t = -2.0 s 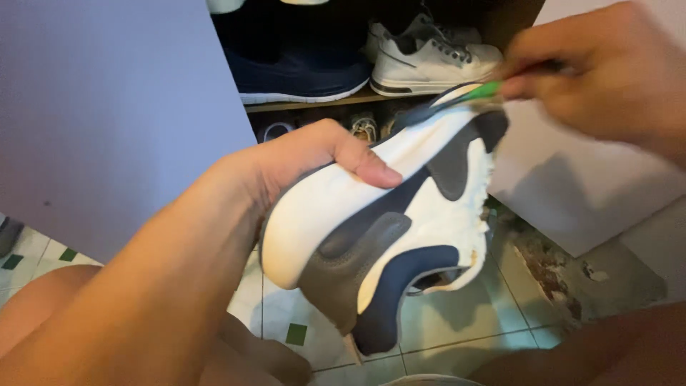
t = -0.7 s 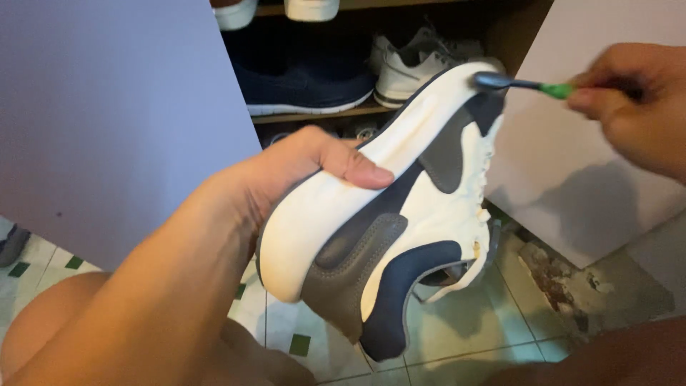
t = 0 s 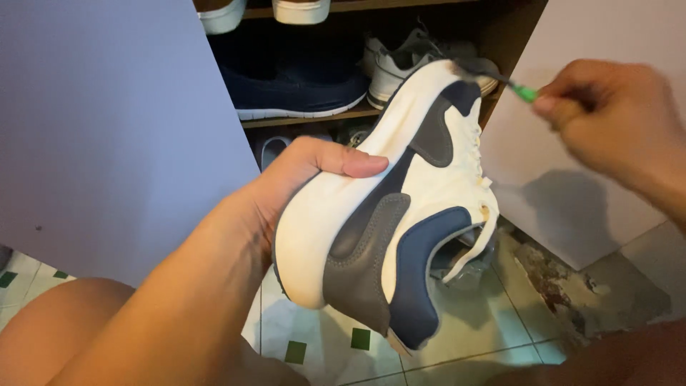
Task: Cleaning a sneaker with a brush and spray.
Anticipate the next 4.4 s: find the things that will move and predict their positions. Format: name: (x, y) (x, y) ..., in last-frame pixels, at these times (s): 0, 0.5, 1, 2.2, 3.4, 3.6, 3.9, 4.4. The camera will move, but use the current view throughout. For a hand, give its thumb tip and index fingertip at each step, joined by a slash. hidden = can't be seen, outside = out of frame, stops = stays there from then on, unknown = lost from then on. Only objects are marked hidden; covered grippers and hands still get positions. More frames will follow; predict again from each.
white, navy and grey sneaker: (391, 206) (392, 213) (382, 193) (392, 206) (390, 199) (394, 201) (400, 199) (396, 189)
green and black toothbrush: (523, 92) (492, 125) (436, 186) (490, 104) (457, 118) (511, 59) (517, 57) (551, 20)
left hand: (373, 161)/(399, 178) (373, 131)/(400, 171) (357, 123)/(393, 156) (367, 123)/(403, 168) (365, 121)/(397, 161) (377, 143)/(401, 162) (380, 151)/(405, 168) (370, 156)/(400, 161)
right hand: (526, 114)/(524, 114) (509, 149)/(515, 156) (466, 180)/(467, 173) (518, 108)/(519, 103) (496, 106)/(503, 104) (526, 82)/(528, 85) (524, 91)/(521, 89) (562, 37)/(564, 44)

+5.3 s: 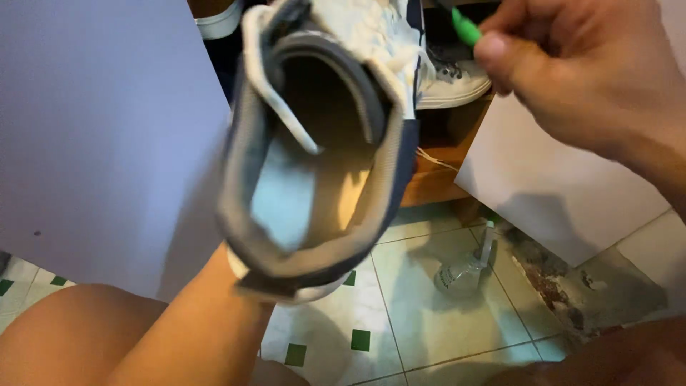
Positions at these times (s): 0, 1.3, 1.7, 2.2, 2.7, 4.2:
white, navy and grey sneaker: (327, 134) (343, 174) (344, 178) (337, 192) (352, 204) (369, 202)
green and black toothbrush: (464, 27) (472, 101) (483, 92) (447, 128) (485, 102) (396, 184)
left hand: (288, 145)/(333, 144) (310, 149)/(392, 156) (310, 154)/(395, 158) (310, 144)/(352, 145) (333, 150)/(363, 170) (359, 143)/(387, 176)
right hand: (499, 29)/(498, 42) (481, 126)/(483, 124) (488, 115)/(491, 115) (485, 112)/(484, 106) (495, 127)/(494, 122) (433, 188)/(433, 180)

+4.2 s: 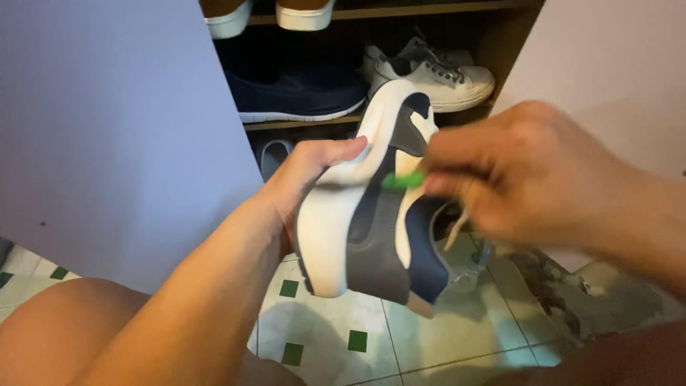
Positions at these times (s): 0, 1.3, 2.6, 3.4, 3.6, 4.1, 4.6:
white, navy and grey sneaker: (373, 198) (390, 204) (377, 194) (350, 167) (339, 166) (324, 150) (325, 137)
green and black toothbrush: (401, 180) (477, 110) (513, 71) (489, 98) (484, 128) (479, 128) (502, 119)
left hand: (364, 140)/(391, 173) (374, 163)/(391, 182) (338, 155)/(384, 159) (314, 121)/(415, 139) (342, 131)/(419, 142) (356, 133)/(425, 140) (350, 125)/(429, 130)
right hand: (437, 185)/(437, 177) (493, 125)/(496, 119) (515, 89)/(520, 95) (491, 114)/(496, 116) (488, 146)/(496, 139) (479, 140)/(481, 133) (504, 138)/(499, 132)

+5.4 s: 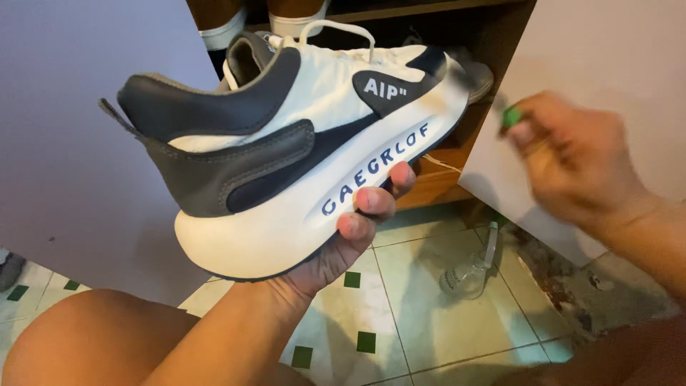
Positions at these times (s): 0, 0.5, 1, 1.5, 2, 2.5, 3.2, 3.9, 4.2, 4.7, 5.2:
white, navy and grey sneaker: (295, 150) (298, 160) (301, 164) (283, 153) (264, 197) (253, 203) (254, 217) (256, 220) (252, 195) (291, 156) (289, 142)
green and black toothbrush: (509, 115) (521, 106) (478, 84) (450, 35) (412, 29) (372, 22) (481, 83) (397, 145) (397, 118) (439, 139) (416, 169)
left hand: (313, 130)/(404, 135) (300, 143)/(403, 153) (306, 178)/(383, 181) (298, 140)/(364, 135) (276, 181)/(327, 175) (272, 187)/(319, 188) (267, 195)/(310, 197) (269, 201)/(307, 201) (274, 183)/(325, 184) (310, 159)/(372, 158) (302, 145)/(367, 144)
right hand: (515, 121)/(512, 127) (514, 128)/(511, 135) (495, 93)/(474, 114) (472, 42)/(460, 41) outside/(423, 18) (393, 41)/(383, 42) (481, 103)/(479, 103) (407, 178)/(405, 179) (408, 144)/(398, 148) (444, 161)/(442, 176) (437, 175)/(441, 185)

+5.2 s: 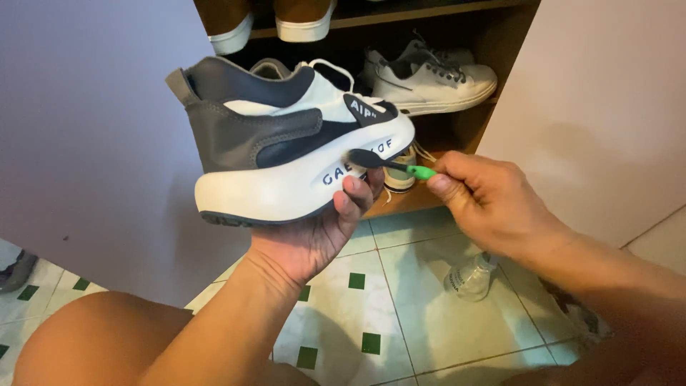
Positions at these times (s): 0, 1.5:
white, navy and grey sneaker: (295, 145) (317, 128)
green and black toothbrush: (419, 172) (488, 153)
right hand: (440, 177)/(444, 187) (499, 171)/(496, 189)

